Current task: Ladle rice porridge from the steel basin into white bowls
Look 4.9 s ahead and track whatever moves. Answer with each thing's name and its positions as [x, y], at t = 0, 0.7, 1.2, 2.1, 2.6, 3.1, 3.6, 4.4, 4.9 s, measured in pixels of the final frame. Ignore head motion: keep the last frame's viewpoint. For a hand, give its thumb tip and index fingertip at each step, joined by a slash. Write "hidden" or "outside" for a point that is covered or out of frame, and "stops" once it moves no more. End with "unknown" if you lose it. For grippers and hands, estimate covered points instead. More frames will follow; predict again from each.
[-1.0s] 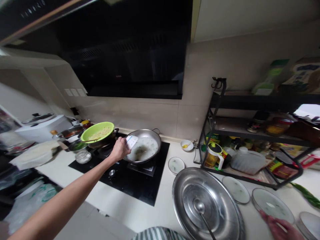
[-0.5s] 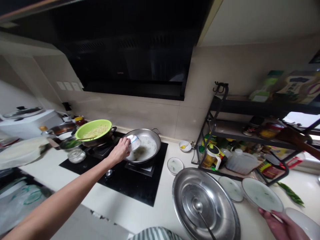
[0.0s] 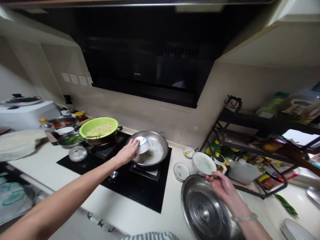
white bowl with blue pattern: [142, 145] [136, 144] [137, 145] [138, 146] [139, 146] [133, 141] [142, 142] [263, 227] [277, 228]
white bowl with dark rim: hidden [163, 145] [158, 144] [154, 141] [154, 142] [161, 143] [179, 148] outside outside
left hand: [134, 153]/[141, 144] [128, 153]/[136, 144] [130, 153]/[137, 145] [130, 153]/[139, 144] [131, 152]/[139, 145] [133, 144]/[131, 141] [135, 142]/[136, 142] [252, 221]/[251, 218] [273, 231]/[269, 225]

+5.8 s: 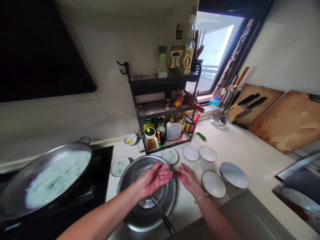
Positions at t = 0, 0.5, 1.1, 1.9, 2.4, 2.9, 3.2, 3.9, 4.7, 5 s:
small white bowl: [120, 167] [120, 167] [120, 166] [116, 164] [101, 168] [29, 183] [20, 189] [13, 184] outside [28, 227]
white bowl with red pattern: [170, 156] [170, 156] [171, 154] [171, 150] [171, 153] [162, 158] [157, 160] [152, 167] [130, 163] [106, 167]
left hand: [160, 162]/[168, 166] [97, 187]/[105, 185] [117, 175]/[117, 172] [115, 172]/[117, 166] [96, 179]/[99, 172] [23, 188]/[15, 192] [23, 186]/[18, 186] [17, 197]/[27, 171] outside outside/[18, 239]
right hand: [179, 169]/[182, 164] [173, 163]/[175, 162] [173, 161]/[177, 158] [175, 158]/[175, 154] [175, 159]/[175, 157] [167, 165]/[165, 162] [162, 168]/[161, 166] [157, 176]/[157, 172] [135, 171]/[133, 167] [113, 172]/[111, 169]

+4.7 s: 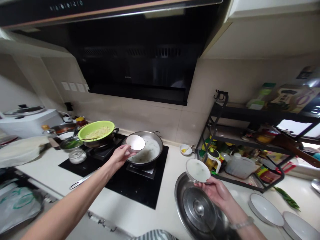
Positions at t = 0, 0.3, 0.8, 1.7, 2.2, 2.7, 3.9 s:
small white bowl: [135, 143] [143, 172] [145, 177] [149, 185] [149, 185] [149, 185] [162, 178]
white bowl with red pattern: [198, 171] [180, 162] [164, 154] [145, 149] [137, 149] [135, 142] [139, 147]
left hand: [131, 146]/[130, 145] [136, 177]/[135, 175] unknown
right hand: [204, 182]/[201, 176] [186, 170]/[184, 166] [169, 161]/[166, 155] [151, 154]/[149, 149] [155, 159]/[158, 158] [159, 191]/[164, 189] [166, 186]/[166, 177]

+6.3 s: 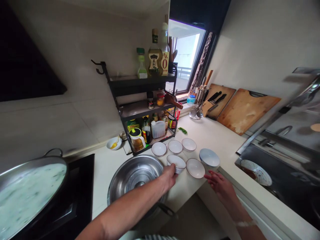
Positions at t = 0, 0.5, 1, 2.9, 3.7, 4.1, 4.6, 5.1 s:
steel ladle with dark handle: hidden hidden hidden [112, 204] [72, 197] [50, 192] [57, 188] [55, 189]
large steel basin: [138, 183] [138, 183] [138, 183] [112, 192] stops
right hand: [209, 173]/[209, 171] [211, 182]/[209, 179] [204, 183]/[202, 181] [119, 215]/[131, 199] unknown

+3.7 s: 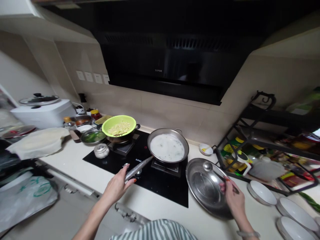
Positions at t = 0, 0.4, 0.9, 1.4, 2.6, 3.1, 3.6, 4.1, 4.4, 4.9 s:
steel ladle with dark handle: [205, 169] [199, 157] [193, 156] [193, 156] [218, 169] [215, 184] [213, 166] [187, 160] [189, 159] [191, 160]
left hand: [135, 179]/[132, 167] [136, 178]/[131, 165] [124, 170]/[119, 162] [121, 178]/[123, 181] [131, 178]/[127, 173] [131, 178]/[127, 173] [124, 152]/[122, 149] [140, 176]/[146, 158] [142, 176]/[148, 157] [141, 176]/[148, 157]

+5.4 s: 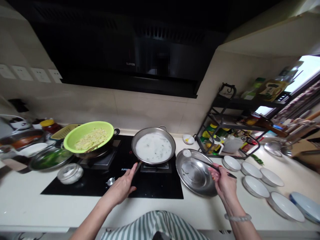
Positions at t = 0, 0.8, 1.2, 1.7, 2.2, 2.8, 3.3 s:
steel ladle with dark handle: [205, 163] [211, 166] [206, 167] [175, 156] [176, 157] stops
right hand: [216, 165]/[214, 164] [216, 187]/[215, 179] [216, 171]/[214, 171] [180, 158]/[177, 157] [185, 155]/[184, 156] [182, 153]/[181, 154] [186, 152]/[184, 154]

